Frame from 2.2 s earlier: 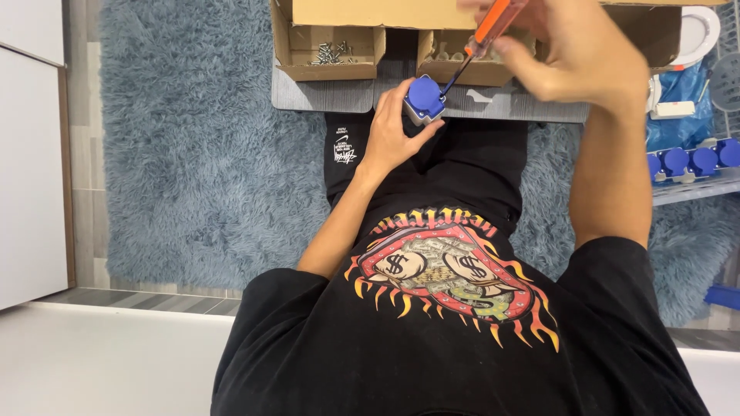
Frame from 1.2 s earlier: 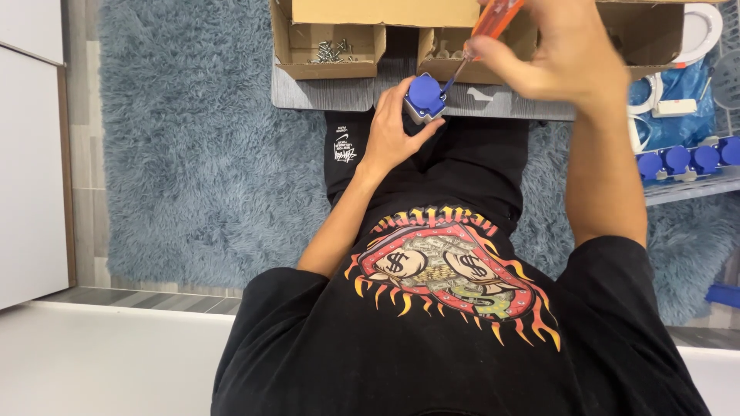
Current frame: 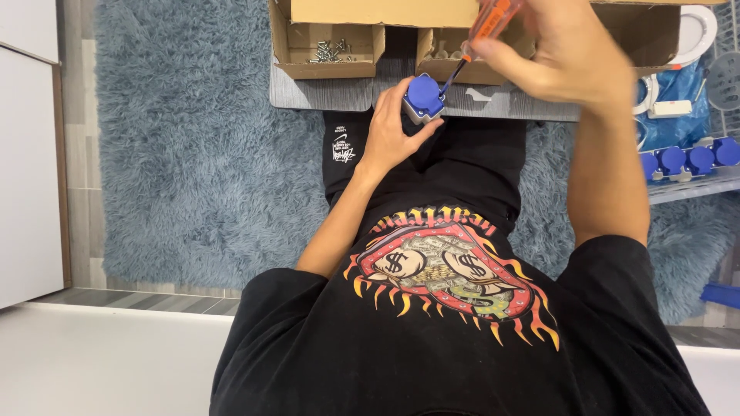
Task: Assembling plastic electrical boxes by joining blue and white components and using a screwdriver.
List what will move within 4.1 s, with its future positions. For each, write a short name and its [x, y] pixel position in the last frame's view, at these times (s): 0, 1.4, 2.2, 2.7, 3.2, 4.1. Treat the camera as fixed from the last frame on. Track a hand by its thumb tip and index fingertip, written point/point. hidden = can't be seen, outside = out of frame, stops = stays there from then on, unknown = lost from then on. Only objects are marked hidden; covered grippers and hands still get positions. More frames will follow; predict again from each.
blue and white electrical socket box: [422, 99] [422, 101] [423, 101] [421, 109] [448, 152] [448, 152]
orange-handled screwdriver: [471, 51] [475, 62] [455, 166] [451, 183] [461, 185] [461, 185]
left hand: [441, 123]/[412, 80] [443, 123]/[413, 83] [443, 122]/[412, 84] [438, 130]/[422, 89] [457, 180]/[448, 126] [447, 182]/[448, 126]
right hand: [481, 45]/[479, 35] [463, 81]/[482, 21] unknown

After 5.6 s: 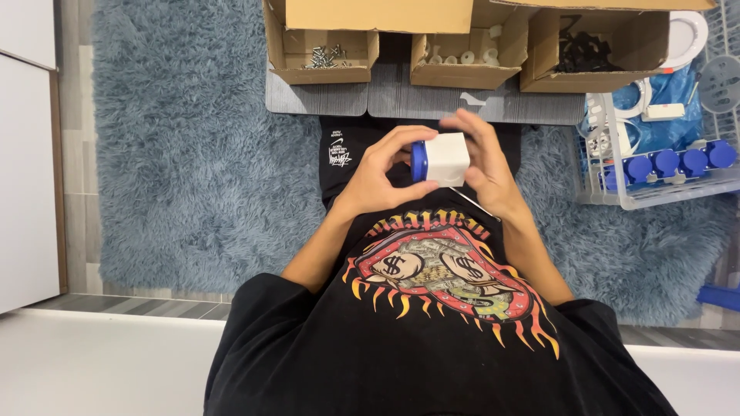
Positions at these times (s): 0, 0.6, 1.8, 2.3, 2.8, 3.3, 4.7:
blue and white electrical socket box: [439, 159] [438, 156] [436, 163] [439, 160] [441, 150] [439, 156] [678, 133]
left hand: [437, 186]/[435, 132] [435, 180]/[432, 132] [433, 182]/[427, 134] [438, 189]/[427, 124] [441, 178]/[435, 136] [421, 169]/[421, 123] [428, 168]/[432, 147]
right hand: [467, 178]/[462, 113] [464, 181]/[466, 120] [449, 190]/[459, 132] [444, 183]/[455, 135] [454, 168]/[462, 110] [443, 177]/[455, 138] [660, 123]/[699, 109]

